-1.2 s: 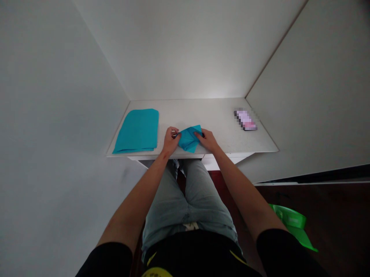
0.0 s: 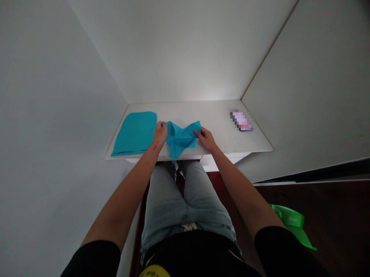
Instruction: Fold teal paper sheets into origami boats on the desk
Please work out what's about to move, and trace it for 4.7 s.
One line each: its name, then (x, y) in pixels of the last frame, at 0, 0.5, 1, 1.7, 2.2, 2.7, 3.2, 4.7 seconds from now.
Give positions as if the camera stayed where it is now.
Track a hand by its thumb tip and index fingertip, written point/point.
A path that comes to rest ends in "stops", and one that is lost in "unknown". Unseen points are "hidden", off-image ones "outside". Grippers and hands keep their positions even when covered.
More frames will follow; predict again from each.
teal paper sheet: (183, 138) (186, 133) (184, 131) (191, 128) (180, 131) (184, 135) (184, 142) (182, 138)
left hand: (166, 122)/(166, 124) (179, 131)/(177, 132) (171, 128)/(171, 128) (182, 127)/(183, 128) (157, 123)/(152, 120) (187, 139)/(180, 132) (172, 142)/(179, 140) (185, 147)/(175, 131)
right hand: (194, 131)/(195, 135) (199, 128)/(198, 129) (203, 126)/(201, 128) (207, 124)/(204, 122) (204, 125)/(204, 127) (208, 124)/(208, 130) (207, 124)/(205, 130) (175, 129)/(174, 123)

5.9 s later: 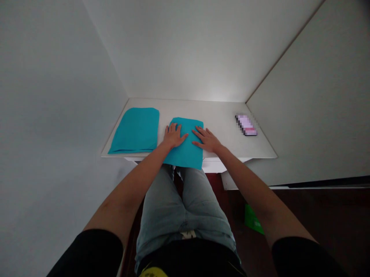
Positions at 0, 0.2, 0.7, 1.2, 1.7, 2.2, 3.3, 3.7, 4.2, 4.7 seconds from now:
teal paper sheet: (185, 142) (183, 142) (184, 138) (185, 137) (188, 139) (192, 134) (196, 135) (208, 125) (199, 146) (198, 146)
left hand: (186, 134)/(179, 126) (185, 128)/(175, 119) (191, 131)/(186, 120) (180, 162)/(175, 141) (178, 158)/(180, 150) (178, 147)/(173, 143) (180, 142)/(177, 142) (188, 143)/(184, 144) (185, 139)/(183, 131) (176, 135)/(182, 137)
right hand: (192, 143)/(192, 130) (191, 144)/(191, 131) (192, 139)/(192, 129) (198, 134)/(195, 132) (204, 154)/(199, 147) (206, 140)/(205, 143) (207, 141)/(206, 141) (220, 132)/(217, 129) (212, 142)/(212, 139) (220, 135)/(214, 138)

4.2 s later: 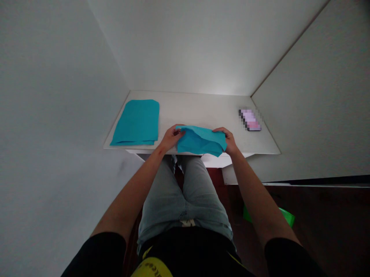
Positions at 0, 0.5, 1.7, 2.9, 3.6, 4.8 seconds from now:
teal paper sheet: (201, 140) (199, 139) (192, 134) (191, 136) stops
left hand: (187, 133)/(184, 125) (177, 128)/(183, 130) (188, 139)/(186, 128) (184, 135)/(178, 123) stops
right hand: (214, 136)/(214, 133) (222, 129)/(216, 132) (206, 136)/(204, 132) (205, 137)/(204, 131) (206, 137)/(206, 127) (206, 136)/(207, 125)

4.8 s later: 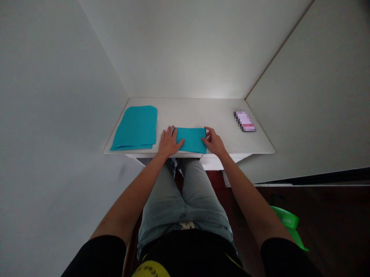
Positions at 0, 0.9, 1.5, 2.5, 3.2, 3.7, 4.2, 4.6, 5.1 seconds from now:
left hand: (182, 139)/(176, 128) (182, 139)/(176, 129) (182, 139)/(176, 128) (185, 140)/(177, 128) (183, 139)/(176, 128) (187, 143)/(185, 132) (187, 146)/(189, 137) (187, 147)/(188, 137) (179, 135)/(170, 127)
right hand: (203, 139)/(204, 128) (203, 139)/(202, 134) (203, 139)/(203, 127) (203, 139)/(203, 130) (198, 143)/(197, 137) (198, 143)/(194, 141) (196, 144)/(191, 139) (191, 140)/(185, 134) (190, 140)/(185, 133)

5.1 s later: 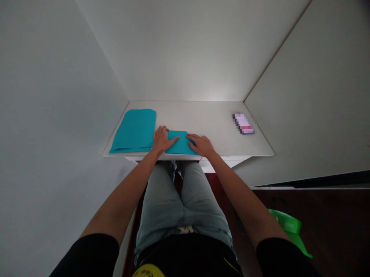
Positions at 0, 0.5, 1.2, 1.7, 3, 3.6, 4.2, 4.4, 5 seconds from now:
teal paper sheet: (182, 143) (185, 145) (186, 145) (186, 145) (185, 147) (185, 150) (186, 151) stops
left hand: (178, 137)/(169, 130) (184, 150)/(184, 137) (186, 156)/(186, 138) (181, 152)/(182, 142) (174, 150)/(173, 151) (172, 144)/(177, 142) (168, 147)/(166, 148) (167, 148)/(163, 154) (168, 160)/(172, 151)
right hand: (189, 143)/(184, 136) (189, 143)/(184, 137) (191, 156)/(190, 144) (195, 148)/(193, 147) (201, 151)/(200, 151) (201, 147)/(196, 145) (201, 145)/(199, 140) (203, 148)/(205, 148) (204, 150)/(199, 150)

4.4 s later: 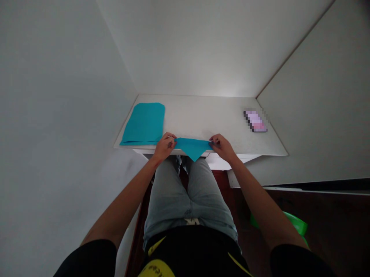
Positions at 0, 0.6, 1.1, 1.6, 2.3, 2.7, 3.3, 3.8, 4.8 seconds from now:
teal paper sheet: (194, 148) (194, 149) (195, 150) (196, 146) (195, 145) (195, 145) (198, 143) (195, 139) (196, 140)
left hand: (175, 143)/(172, 148) (176, 154)/(180, 146) (179, 146)/(179, 148) (181, 141)/(182, 130) (182, 151)/(187, 141) (182, 149)/(188, 140) (183, 145)/(183, 144) (185, 144)/(183, 143) (186, 143)/(185, 144)
right hand: (212, 144)/(214, 144) (212, 147)/(208, 146) (212, 150)/(209, 148) (211, 142)/(212, 129) (188, 154)/(187, 142) (199, 153)/(199, 137) (210, 146)/(210, 147) (206, 144)/(209, 143) (206, 143)/(208, 142)

